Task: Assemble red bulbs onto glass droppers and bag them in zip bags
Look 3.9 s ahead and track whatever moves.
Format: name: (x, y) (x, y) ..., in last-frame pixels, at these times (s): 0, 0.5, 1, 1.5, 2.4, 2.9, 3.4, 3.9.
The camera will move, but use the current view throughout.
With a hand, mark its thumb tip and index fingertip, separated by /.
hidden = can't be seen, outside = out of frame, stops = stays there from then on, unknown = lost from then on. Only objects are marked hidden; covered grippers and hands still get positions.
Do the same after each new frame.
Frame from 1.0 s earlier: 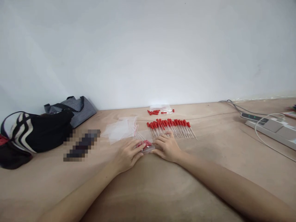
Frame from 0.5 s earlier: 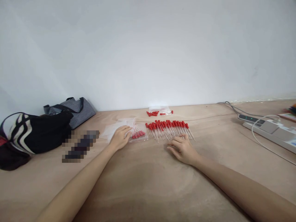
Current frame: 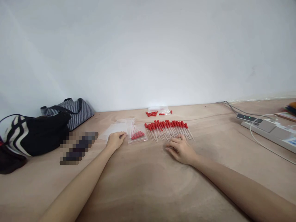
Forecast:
clear zip bag: (119, 131) (128, 153) (144, 158) (147, 158) (148, 153) stops
glass dropper with red bulb: hidden hidden hidden hidden hidden hidden (165, 127) (171, 140)
left hand: (126, 134)/(127, 134) (140, 153)/(144, 154) (157, 168)/(155, 145) (156, 170)/(157, 144) (150, 163)/(152, 146) (150, 164)/(151, 148) (150, 164)/(151, 147) (149, 163)/(150, 144)
right hand: (168, 148)/(167, 149) (169, 148)/(168, 149) (162, 160)/(159, 152) (165, 174)/(158, 160) (164, 155)/(162, 152) (152, 131)/(157, 131) (163, 126)/(166, 129) (168, 137)/(174, 131)

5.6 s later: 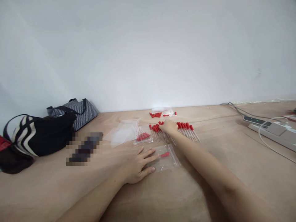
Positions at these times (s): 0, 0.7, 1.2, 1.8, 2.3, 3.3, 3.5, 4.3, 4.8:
glass dropper with red bulb: hidden (184, 144) (167, 160) (163, 161) (163, 161) (163, 161) (163, 161) hidden hidden
glass dropper with red bulb: hidden hidden hidden hidden hidden (173, 149) (170, 151) (161, 155) (161, 155)
glass dropper with red bulb: hidden hidden hidden hidden hidden (153, 133) (153, 133) (153, 133) (166, 135)

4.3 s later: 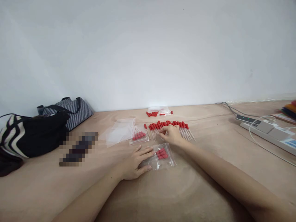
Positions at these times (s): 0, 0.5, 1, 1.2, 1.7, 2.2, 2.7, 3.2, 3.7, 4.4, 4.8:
glass dropper with red bulb: (148, 133) (161, 134) (176, 136) (181, 138) (167, 147) (160, 149) (158, 151) stops
glass dropper with red bulb: hidden hidden hidden hidden hidden hidden hidden hidden hidden (176, 134) (182, 148)
right hand: (159, 134)/(160, 135) (145, 128)/(146, 127) (176, 127)/(177, 122) (183, 134)/(185, 130) (172, 147)/(171, 144) (169, 151)/(168, 151) (167, 151)/(163, 149) (174, 153)/(162, 150) (153, 129)/(156, 129) (177, 128)/(177, 122) (188, 144)/(187, 141)

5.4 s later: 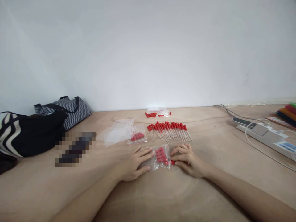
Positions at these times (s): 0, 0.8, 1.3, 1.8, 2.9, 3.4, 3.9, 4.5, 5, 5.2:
clear zip bag: (155, 159) (156, 159) (155, 159) (152, 153) (148, 143) stops
glass dropper with red bulb: (166, 163) (156, 164) hidden hidden hidden hidden hidden hidden hidden hidden
left hand: (150, 168)/(156, 153) (150, 167)/(157, 154) (150, 167)/(157, 154) (140, 149)/(150, 150) (145, 153)/(147, 153) (144, 153)/(147, 155) (144, 153)/(147, 153) (143, 152)/(147, 152) (142, 153)/(146, 152) (141, 154)/(143, 155)
right hand: (174, 163)/(170, 164) (166, 166)/(170, 166) (162, 165)/(171, 164) (168, 155)/(163, 150) (160, 147)/(162, 151) (155, 148)/(155, 151) (151, 149)/(151, 151) (151, 149)/(150, 152) (155, 147)/(154, 149) (155, 147)/(156, 150)

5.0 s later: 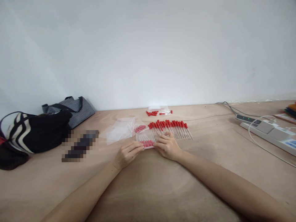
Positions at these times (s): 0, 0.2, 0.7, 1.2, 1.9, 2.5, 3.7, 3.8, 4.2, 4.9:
clear zip bag: (146, 140) (146, 141) (147, 145) (138, 154) (140, 127) stops
clear zip bag: hidden hidden hidden hidden (117, 131) (126, 158) (145, 157) (145, 157) (145, 157) hidden
left hand: (142, 150)/(146, 150) (141, 151)/(143, 152) (146, 148)/(140, 139) (137, 154)/(136, 148) (130, 129)/(127, 124) (127, 165)/(131, 155) (160, 167)/(158, 145) stops
right hand: (155, 145)/(155, 146) (155, 145)/(156, 148) (160, 157)/(158, 156) (171, 156)/(169, 156) (171, 156)/(168, 156) (170, 154)/(168, 154) (177, 152)/(183, 155) (172, 148)/(179, 149) (170, 142)/(173, 147) (173, 137)/(177, 133)

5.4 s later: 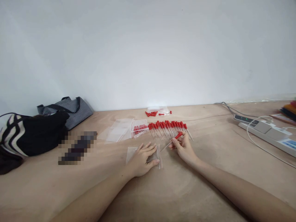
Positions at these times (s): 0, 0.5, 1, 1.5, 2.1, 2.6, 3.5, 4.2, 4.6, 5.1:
clear zip bag: hidden (145, 158) (147, 158) (157, 156) stops
glass dropper with red bulb: (173, 142) (170, 143) (161, 152) (159, 158) (156, 155) stops
glass dropper with red bulb: hidden hidden hidden hidden hidden hidden (182, 143) (160, 160) (157, 157) (157, 157)
right hand: (173, 137)/(177, 133) (171, 139)/(174, 138) (166, 151)/(168, 150) (167, 156)/(166, 155) (170, 137)/(169, 139) (150, 125)/(152, 125) (186, 134)/(187, 134) (168, 158)/(168, 159) (170, 149)/(171, 151) (152, 134)/(154, 132)

